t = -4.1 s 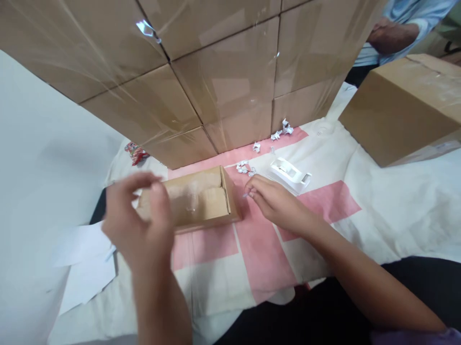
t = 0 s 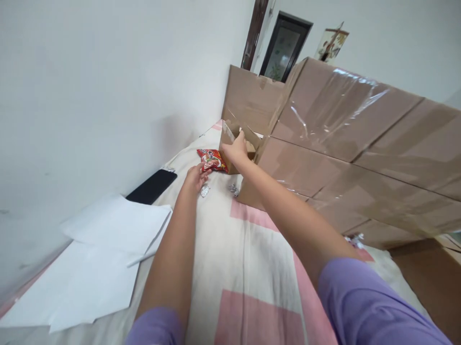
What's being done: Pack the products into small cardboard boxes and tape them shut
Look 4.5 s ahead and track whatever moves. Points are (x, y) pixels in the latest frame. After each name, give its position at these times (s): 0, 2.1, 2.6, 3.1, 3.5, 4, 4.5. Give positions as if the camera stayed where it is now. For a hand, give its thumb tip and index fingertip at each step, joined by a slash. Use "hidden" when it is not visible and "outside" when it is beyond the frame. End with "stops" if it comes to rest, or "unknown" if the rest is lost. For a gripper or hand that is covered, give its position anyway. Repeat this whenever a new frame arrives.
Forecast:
small cardboard box: (242, 148) outside outside outside (390, 334) (383, 330) (392, 336)
red snack packet: (212, 160) outside (374, 317) (368, 317) stops
left hand: (207, 159)/(204, 160) outside (378, 341)/(356, 308) unknown
right hand: (222, 147)/(239, 132) outside outside outside (395, 339)/(422, 283) (395, 335)/(412, 290) (439, 309)/(416, 298)

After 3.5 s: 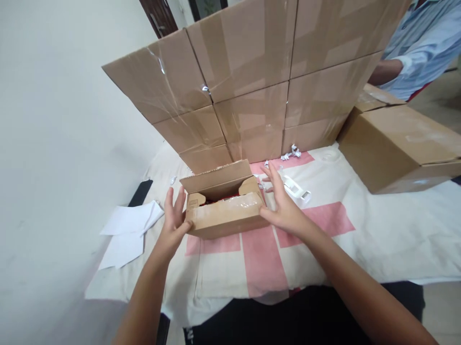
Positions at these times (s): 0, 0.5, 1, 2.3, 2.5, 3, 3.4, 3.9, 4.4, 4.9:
left hand: (193, 217)/(170, 188) (193, 218)/(201, 207) (229, 234)/(231, 220) (307, 203)/(283, 173) (308, 202)/(283, 173) (308, 201)/(283, 175) (305, 203)/(284, 176) (309, 199)/(297, 181) (313, 202)/(314, 202) (219, 228)/(219, 228)
right hand: (260, 207)/(266, 165) (262, 204)/(250, 173) (299, 174)/(289, 175) (306, 197)/(319, 208) (305, 199)/(321, 207) (308, 203)/(318, 206) (310, 205)/(322, 208) (315, 199)/(313, 202) (312, 198)/(310, 201) (249, 203)/(238, 182)

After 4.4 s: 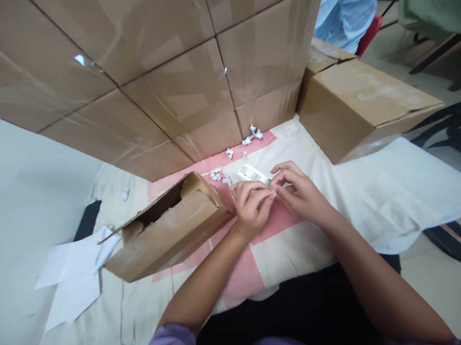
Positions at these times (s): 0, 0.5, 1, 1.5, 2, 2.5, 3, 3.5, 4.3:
small cardboard box: (167, 228) (157, 233) (169, 225) (173, 223) (180, 221) (182, 216) stops
left hand: (272, 192)/(273, 192) (154, 264)/(148, 267) (144, 233)/(139, 229) (146, 219)/(148, 208) (142, 213)/(150, 205) (142, 209)/(151, 203) (143, 209)/(149, 204) stops
right hand: (272, 186)/(272, 190) (191, 218)/(171, 195) (191, 206)/(178, 202) (192, 206)/(178, 203) (226, 167)/(216, 163) (245, 152)/(244, 156) (249, 144)/(245, 138) (250, 149)/(245, 126) (249, 149)/(243, 152)

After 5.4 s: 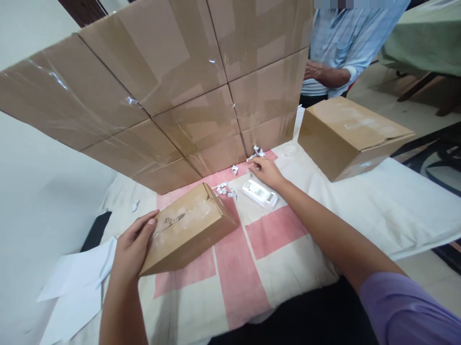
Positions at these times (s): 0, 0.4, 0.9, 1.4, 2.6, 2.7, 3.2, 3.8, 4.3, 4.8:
small cardboard box: (187, 227) (187, 228) (187, 227) (187, 230) (185, 237) (185, 237) (183, 236) stops
crumpled white label: hidden hidden (251, 160) (259, 152) (236, 214) (236, 214) (232, 211) hidden hidden (232, 217)
right hand: (250, 168)/(246, 164) (252, 168)/(248, 161) (253, 165)/(248, 166) (258, 158)/(256, 150) (239, 217)/(230, 216) (239, 216)/(231, 218) (238, 215)/(231, 217) (240, 217)/(230, 220) (235, 217)/(231, 220) (236, 219)/(230, 216)

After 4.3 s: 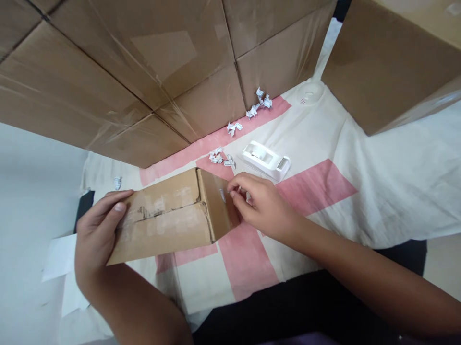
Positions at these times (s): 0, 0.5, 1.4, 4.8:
left hand: (125, 202)/(131, 197) (125, 203)/(130, 197) (126, 205)/(132, 199) (134, 176)/(138, 173)
right hand: (236, 194)/(230, 197) (237, 195)/(228, 192) (238, 206)/(214, 196) (53, 121)/(65, 99)

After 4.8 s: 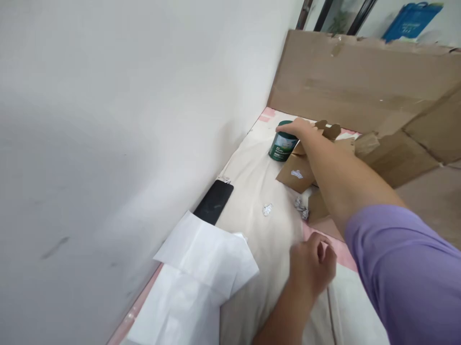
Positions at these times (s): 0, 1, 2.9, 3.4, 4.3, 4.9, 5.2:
green canister: (284, 142) (294, 205) outside outside outside outside outside
small cardboard box: (306, 163) (324, 166) hidden hidden hidden hidden hidden
white paper sheet: (202, 254) (202, 254) (202, 254) (202, 254) (202, 254) outside outside
left hand: (328, 250)/(331, 248) (312, 234)/(272, 208) unknown
right hand: (272, 128)/(289, 124) (293, 169)/(308, 164) unknown

